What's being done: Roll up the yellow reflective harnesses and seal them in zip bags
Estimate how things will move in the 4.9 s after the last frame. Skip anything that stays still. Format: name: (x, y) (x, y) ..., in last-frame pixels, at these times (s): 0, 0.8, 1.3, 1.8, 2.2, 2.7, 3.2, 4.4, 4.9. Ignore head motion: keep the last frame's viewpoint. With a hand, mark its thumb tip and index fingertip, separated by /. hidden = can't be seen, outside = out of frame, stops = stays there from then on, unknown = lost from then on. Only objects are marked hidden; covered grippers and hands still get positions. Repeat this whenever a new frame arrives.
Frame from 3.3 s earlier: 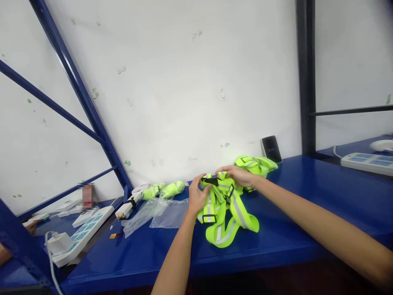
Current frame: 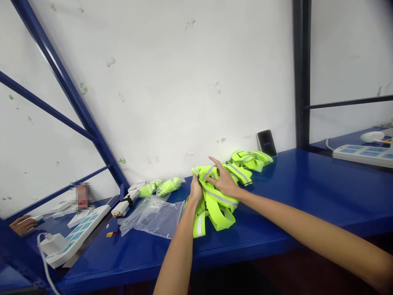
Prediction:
yellow reflective harness: (212, 201) (212, 200) (218, 193) (209, 186) (194, 166) (193, 164) (192, 170) (219, 188) (225, 187)
left hand: (200, 170)/(203, 168) (198, 171)/(197, 166) (219, 182)/(204, 164) (203, 173)/(198, 164) (183, 156)/(177, 147) (183, 157)/(179, 146) (179, 155)/(173, 147) (203, 175)/(210, 173) (199, 178)/(203, 171)
right hand: (208, 177)/(209, 157) (210, 176)/(206, 160) (217, 159)/(223, 168) (209, 175)/(207, 162) (208, 178)/(210, 177) (211, 179)/(212, 171) (213, 177)/(207, 155) (214, 191)/(206, 172) (214, 185)/(218, 181)

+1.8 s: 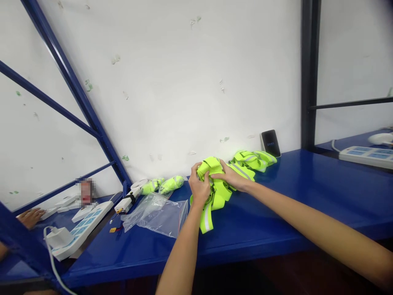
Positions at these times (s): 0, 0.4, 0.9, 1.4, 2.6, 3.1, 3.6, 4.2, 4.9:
yellow reflective harness: (212, 185) (197, 165) (197, 162) (196, 169) (223, 187) (228, 186) (216, 179) (233, 195) (226, 196)
left hand: (207, 172)/(202, 163) (187, 154)/(181, 146) (187, 155)/(184, 144) (183, 153)/(177, 145) (206, 173)/(213, 172) (203, 177)/(206, 170) (234, 192)/(226, 177) (217, 187)/(219, 185) (221, 182)/(226, 181)
right hand: (212, 174)/(210, 161) (212, 177)/(214, 176) (215, 177)/(215, 170) (218, 176)/(212, 153) (217, 189)/(209, 171) (217, 184)/(222, 180) (209, 169)/(211, 170) (230, 187)/(225, 186) (223, 195)/(220, 182)

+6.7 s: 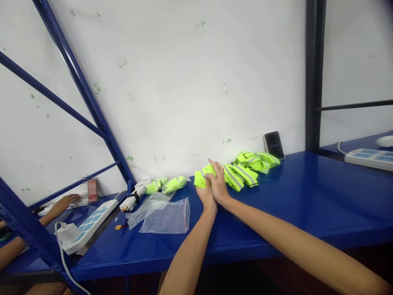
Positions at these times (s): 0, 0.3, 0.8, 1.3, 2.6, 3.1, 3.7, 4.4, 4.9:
yellow reflective harness: (204, 176) (205, 178) (223, 177) (210, 191) (217, 190) (214, 193) (214, 191) (211, 189) (211, 188)
clear zip bag: (166, 216) (166, 216) (166, 216) (183, 211) (196, 208) (192, 208) (191, 204) stops
right hand: (209, 175)/(208, 162) (208, 169)/(211, 164) (220, 164)/(221, 167) (203, 179)/(206, 180) (211, 179)/(216, 174) (206, 181)/(209, 176) (208, 177)/(213, 174) (211, 178)/(209, 177) (210, 187)/(211, 176)

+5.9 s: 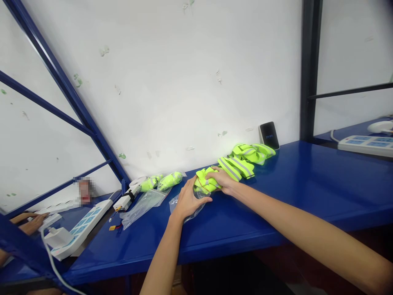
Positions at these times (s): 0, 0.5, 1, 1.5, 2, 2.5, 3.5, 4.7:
left hand: (211, 199)/(198, 175) (210, 194)/(194, 173) (210, 197)/(200, 179) (211, 198)/(194, 175) (212, 199)/(196, 178) (213, 202)/(199, 180) stops
right hand: (206, 178)/(208, 168) (205, 179)/(208, 170) (202, 184)/(197, 177) (205, 181)/(203, 178) (204, 180)/(202, 183) (204, 186)/(203, 188) (204, 180)/(204, 180) (203, 188)/(198, 179)

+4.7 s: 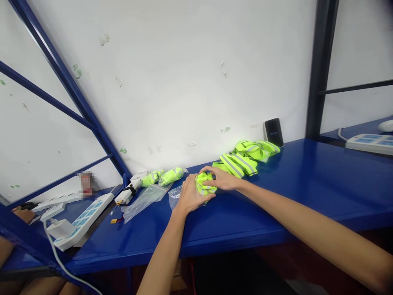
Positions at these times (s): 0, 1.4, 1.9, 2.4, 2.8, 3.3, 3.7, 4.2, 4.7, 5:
yellow reflective harness: (206, 184) (194, 192) (193, 196) (204, 175) (205, 178) (209, 176) (201, 179) (203, 182) stops
clear zip bag: (189, 195) (198, 188) (194, 195) (203, 172) (205, 176) (209, 174) (202, 178) (203, 181) stops
left hand: (213, 195)/(202, 177) (206, 172)/(209, 169) (204, 170)/(202, 177) (202, 160)/(198, 156) (199, 164)/(200, 167) (209, 174)/(202, 166) (200, 173)/(197, 169) (204, 172)/(206, 171) (212, 168)/(212, 175) (214, 164)/(215, 168)
right hand: (205, 184)/(200, 175) (218, 183)/(215, 179) unknown

